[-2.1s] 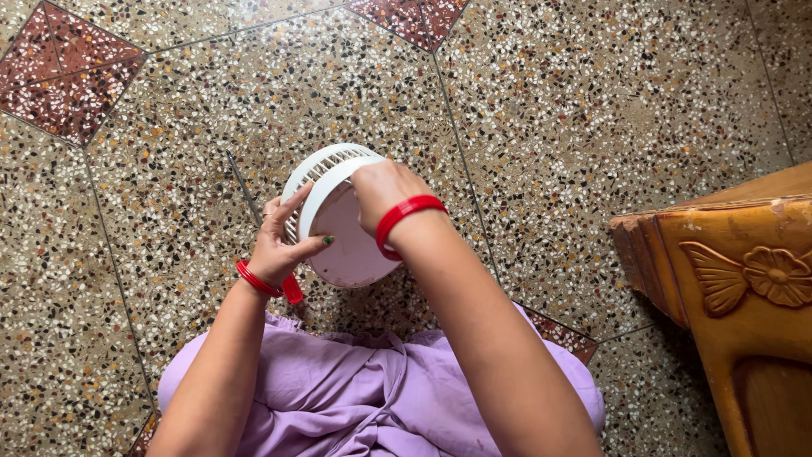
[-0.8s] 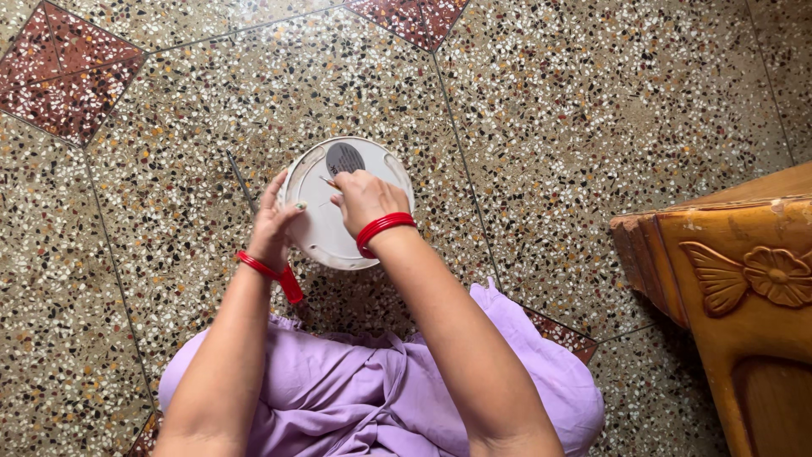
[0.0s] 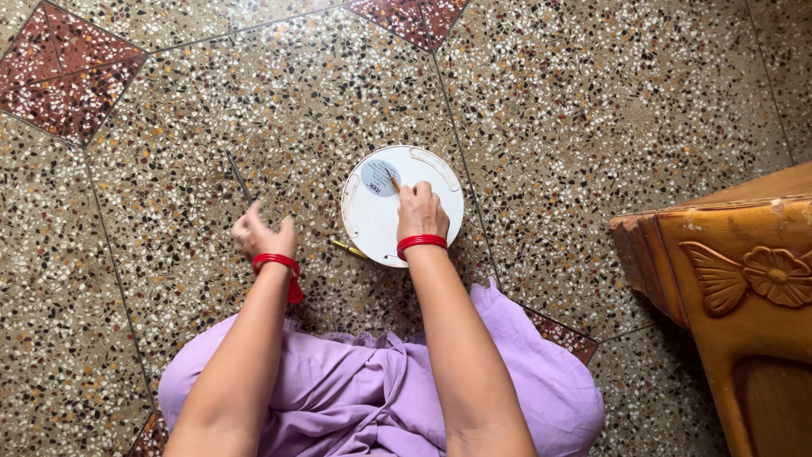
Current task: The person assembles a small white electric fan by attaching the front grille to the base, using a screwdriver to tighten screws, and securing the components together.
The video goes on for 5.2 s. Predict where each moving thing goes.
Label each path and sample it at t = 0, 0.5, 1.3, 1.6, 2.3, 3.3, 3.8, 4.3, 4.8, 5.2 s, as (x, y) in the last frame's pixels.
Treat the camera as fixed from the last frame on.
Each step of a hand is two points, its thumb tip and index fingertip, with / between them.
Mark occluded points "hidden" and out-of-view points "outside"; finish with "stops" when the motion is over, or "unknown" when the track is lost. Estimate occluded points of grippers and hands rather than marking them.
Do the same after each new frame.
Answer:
white folding electric fan: (401, 206) (401, 206) (401, 206) (401, 206) (399, 208) (413, 188) (387, 197) (391, 190) stops
long red-handled screwdriver: (264, 232) (299, 209) (356, 218) (286, 226) (294, 237) stops
small amber-handled screwdriver: (400, 192) (398, 191) (404, 199) (401, 198) (438, 177) (470, 172) (413, 218) hidden hidden hidden
left hand: (292, 223)/(262, 207) (301, 210)/(300, 202) (335, 201)/(331, 191) (287, 214)/(277, 195) (355, 267)/(372, 184) (380, 210)/(355, 190) (376, 255)/(347, 197) (392, 253)/(354, 193) (391, 253)/(353, 192) (384, 259)/(355, 196)
right hand: (402, 207)/(405, 197) (390, 211)/(399, 185) (409, 253)/(405, 225) (401, 220)/(410, 192) (441, 193)/(450, 182) (466, 174)/(471, 178) (420, 224)/(432, 224) (436, 246)/(434, 247) (422, 240)/(425, 246) (421, 237)/(421, 239)

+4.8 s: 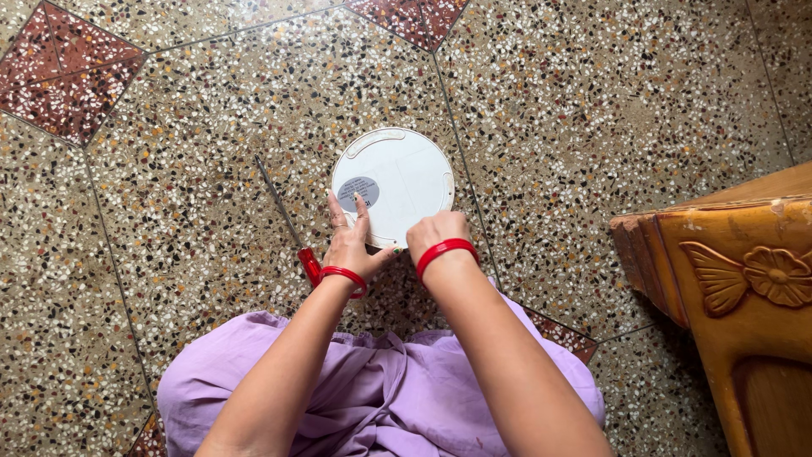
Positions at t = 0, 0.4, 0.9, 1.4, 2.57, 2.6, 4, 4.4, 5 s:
white folding electric fan: (393, 189) (393, 189) (395, 187) (405, 176) (397, 180) (396, 178) (363, 126) (351, 128) (343, 132)
small amber-handled screwdriver: hidden hidden (436, 181) (465, 194) (445, 192) (442, 193) (462, 237) (410, 245) (410, 243)
left hand: (393, 251)/(356, 191) (387, 257)/(358, 194) (335, 213)/(313, 197) (354, 203)/(345, 186) (388, 195)/(396, 155) (387, 190)/(395, 150) (273, 102)/(253, 87) (277, 119)/(243, 110) (392, 191)/(372, 184)
right hand: (425, 238)/(427, 244) (424, 235)/(423, 238) (441, 192)/(457, 195) (439, 204)/(461, 204) (408, 204)/(436, 168) (407, 203)/(435, 170) (467, 221)/(475, 226) (407, 259)/(417, 240) (411, 253)/(415, 232)

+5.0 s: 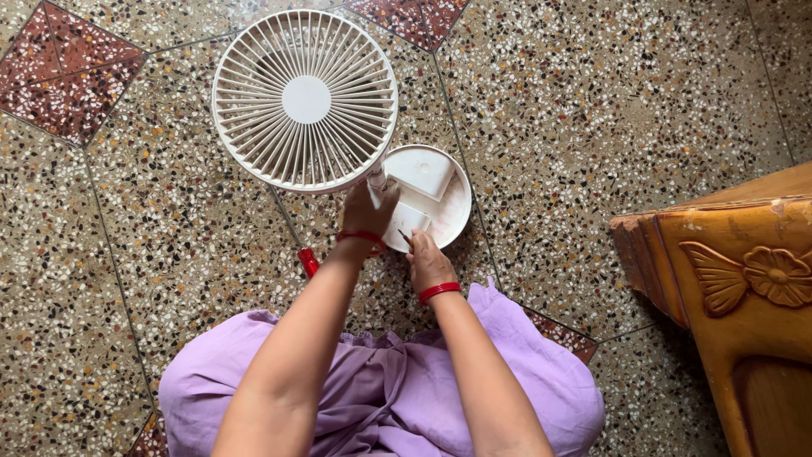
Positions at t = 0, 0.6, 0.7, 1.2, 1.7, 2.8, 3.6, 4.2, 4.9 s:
white folding electric fan: (343, 133) (312, 134) (313, 141) (323, 135) (323, 127) (316, 121) (304, 124) (320, 130) (354, 135)
small amber-handled screwdriver: (410, 244) (400, 230) (398, 227) (386, 209) (361, 193) (372, 185) (364, 187) (389, 181) (378, 201)
left hand: (391, 192)/(371, 186) (350, 148)/(345, 149) (346, 145)/(340, 147) (377, 159)/(362, 156) (370, 146)/(353, 150) (373, 153)/(362, 136) (357, 144)/(347, 151) (370, 149)/(367, 161) (389, 182)/(376, 172)
right hand: (411, 254)/(415, 233) (447, 230)/(450, 229) (453, 210)/(459, 213) (380, 221)/(399, 217) (371, 209)/(376, 210) (373, 212)/(386, 200) (354, 210)/(368, 189) (391, 175)/(413, 177) (401, 187)/(404, 186)

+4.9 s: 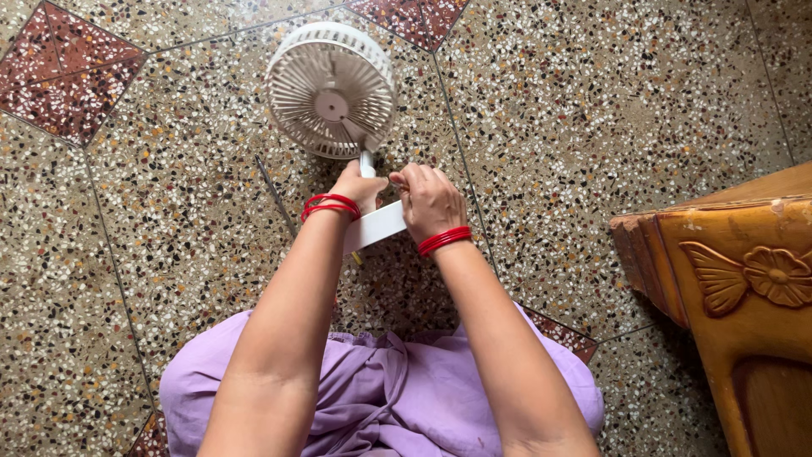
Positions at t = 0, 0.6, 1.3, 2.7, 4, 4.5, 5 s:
white folding electric fan: (351, 133) (323, 133) (315, 145) (316, 140) (327, 120) (348, 121) (352, 120)
small amber-handled screwdriver: (375, 199) (367, 214) (375, 194) (382, 194) hidden hidden hidden
left hand: (386, 181)/(373, 171) (356, 157)/(345, 164) (361, 160)/(359, 170) (368, 137)/(371, 144) (366, 136)/(339, 137) (370, 139)/(356, 142) (369, 132)/(356, 140)
right hand: (398, 185)/(400, 184) (362, 206)/(361, 199) (390, 195)/(381, 195) (383, 188)/(377, 182) (380, 194)/(368, 186) (382, 196)/(382, 190) (389, 194)/(391, 188)

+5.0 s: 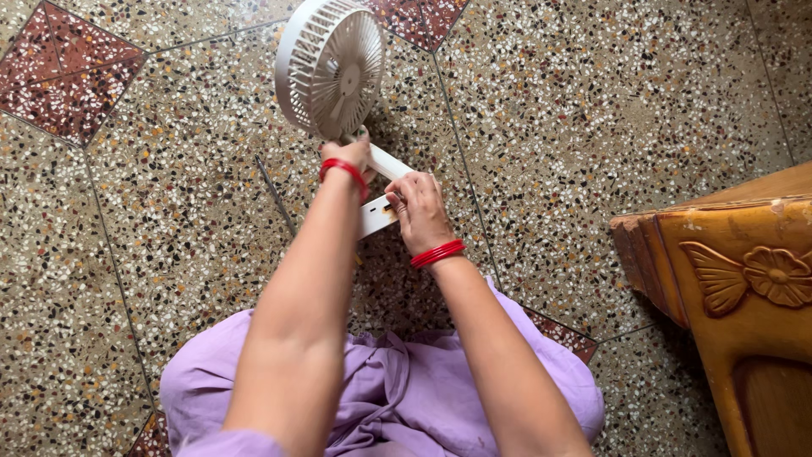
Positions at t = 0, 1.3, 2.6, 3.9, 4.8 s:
white folding electric fan: (353, 121) (341, 127) (330, 160) (359, 202) (398, 202)
small amber-handled screwdriver: hidden (382, 207) (463, 183) (425, 240) (463, 234)
left hand: (370, 132)/(358, 140) (351, 244)/(351, 206) (386, 210)/(397, 197) (350, 212)/(266, 162) (379, 231)/(340, 160)
right hand: (390, 195)/(392, 189) (407, 220)/(392, 200) (465, 205)/(465, 183) (426, 254)/(432, 232) (457, 245)/(461, 230)

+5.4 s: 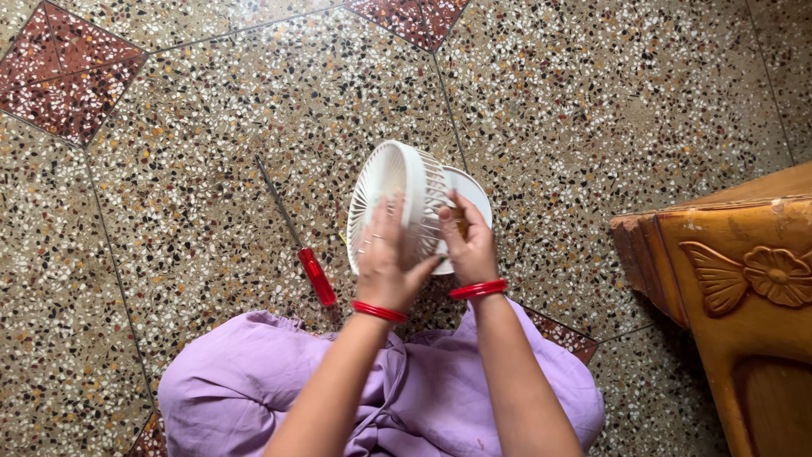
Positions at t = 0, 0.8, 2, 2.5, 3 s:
white folding electric fan: (412, 209) (432, 218) (401, 188) stops
small amber-handled screwdriver: (459, 226) (506, 225) (434, 257) stops
left hand: (440, 259)/(394, 195) (476, 274)/(469, 222) (407, 255)/(390, 198) stops
right hand: (443, 211)/(446, 193) (498, 231)/(496, 220) (440, 272)/(439, 263) (436, 264)/(439, 261) (438, 265)/(441, 260)

